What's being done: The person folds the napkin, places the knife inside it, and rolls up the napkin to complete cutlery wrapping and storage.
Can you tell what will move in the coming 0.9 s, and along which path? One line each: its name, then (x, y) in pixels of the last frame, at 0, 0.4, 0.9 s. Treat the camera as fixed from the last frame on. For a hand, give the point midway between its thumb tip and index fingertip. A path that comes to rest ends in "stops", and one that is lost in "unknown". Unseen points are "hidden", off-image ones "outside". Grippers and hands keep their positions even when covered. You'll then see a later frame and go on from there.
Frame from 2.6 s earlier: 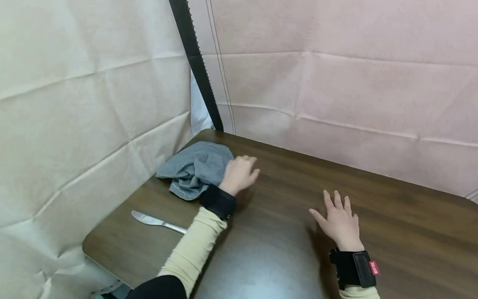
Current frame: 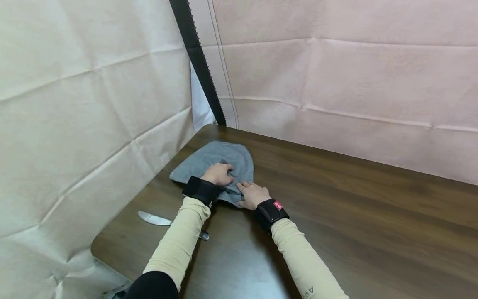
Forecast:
gray cloth napkin: (217, 169) (228, 174) (244, 181)
left hand: (233, 173) (244, 180) (262, 189)
right hand: (235, 194) (247, 202) (264, 211)

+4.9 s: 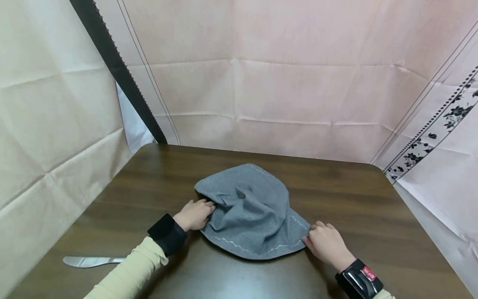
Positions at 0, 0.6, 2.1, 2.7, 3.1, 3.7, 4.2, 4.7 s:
left hand: (210, 215) (204, 209) (192, 200) (180, 207) (188, 206) (204, 202) (171, 191) (192, 188)
right hand: (307, 242) (313, 239) (287, 218) (288, 219) (288, 219) (290, 222) (291, 220) (299, 231)

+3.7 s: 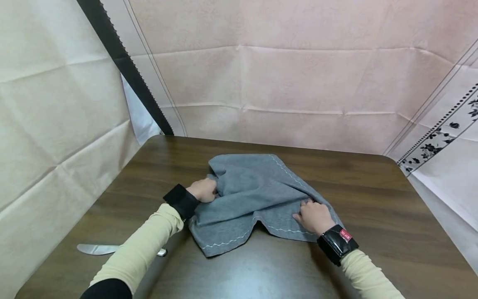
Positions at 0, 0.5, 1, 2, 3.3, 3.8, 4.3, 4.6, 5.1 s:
gray cloth napkin: (257, 200) (251, 196) (257, 202) (257, 208) (263, 205) (265, 203) (266, 204) (265, 204) (269, 208)
left hand: (211, 193) (178, 182) (199, 179) (193, 172) (216, 159) (209, 155) (220, 168) (225, 182) (230, 200)
right hand: (298, 214) (298, 212) (307, 224) (296, 186) (318, 171) (316, 163) (312, 171) (298, 191) (297, 197)

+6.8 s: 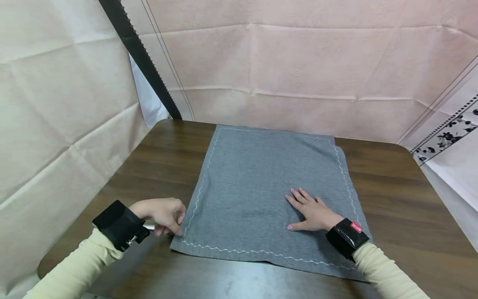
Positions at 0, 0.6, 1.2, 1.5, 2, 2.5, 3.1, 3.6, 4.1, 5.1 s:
gray cloth napkin: (273, 195) (274, 196) (273, 201) (273, 202) (275, 202) (276, 201) (277, 202) (281, 200) (288, 197) (296, 181)
right hand: (284, 212) (271, 233) unknown

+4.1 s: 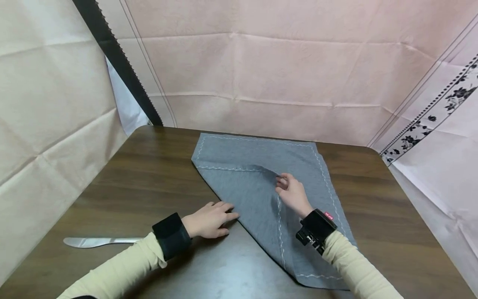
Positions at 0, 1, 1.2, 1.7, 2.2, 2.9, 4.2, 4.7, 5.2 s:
gray cloth napkin: (273, 201) (280, 184) (285, 182) (292, 174) (289, 174) (274, 177) (264, 191) (264, 190) hidden
left hand: (232, 224) (249, 214) (254, 211) (261, 207) (261, 195) (252, 212) (167, 190) (164, 187) unknown
right hand: (277, 180) (300, 161) (306, 156) (315, 141) (293, 183) (291, 204) (357, 222) unknown

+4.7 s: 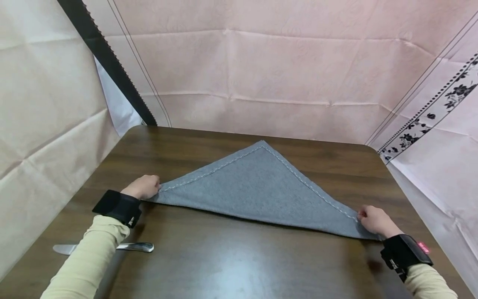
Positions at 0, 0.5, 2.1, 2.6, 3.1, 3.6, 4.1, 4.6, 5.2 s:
silver table knife: (103, 247) (103, 247) (103, 247) (103, 247) (103, 247) (103, 247) (103, 247) (109, 248) (137, 240)

